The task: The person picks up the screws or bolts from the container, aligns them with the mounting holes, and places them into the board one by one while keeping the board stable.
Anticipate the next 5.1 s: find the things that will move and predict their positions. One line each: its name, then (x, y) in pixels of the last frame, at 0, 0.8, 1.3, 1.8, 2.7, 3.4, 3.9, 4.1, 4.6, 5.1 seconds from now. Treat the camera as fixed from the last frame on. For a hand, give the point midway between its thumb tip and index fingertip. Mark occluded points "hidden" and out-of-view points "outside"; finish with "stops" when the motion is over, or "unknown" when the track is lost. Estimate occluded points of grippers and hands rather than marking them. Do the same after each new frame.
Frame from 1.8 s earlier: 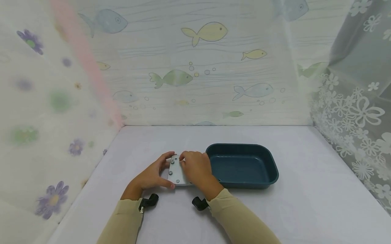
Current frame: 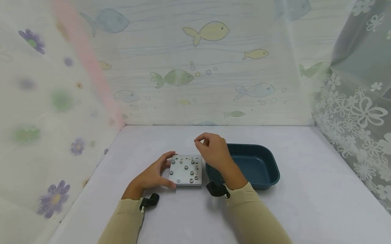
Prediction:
right hand: (193, 143) (222, 136) (237, 142) (243, 143) (244, 142) (231, 145) (226, 169) (224, 174) (221, 181) (223, 182)

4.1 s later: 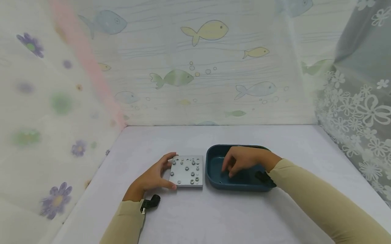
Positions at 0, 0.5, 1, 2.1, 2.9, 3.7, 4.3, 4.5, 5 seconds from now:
small silver screw: (219, 182) (219, 182) (220, 181) (223, 169) (203, 154) (195, 157) stops
right hand: (225, 174) (221, 182) (223, 183) (221, 168) (202, 153) (193, 156) stops

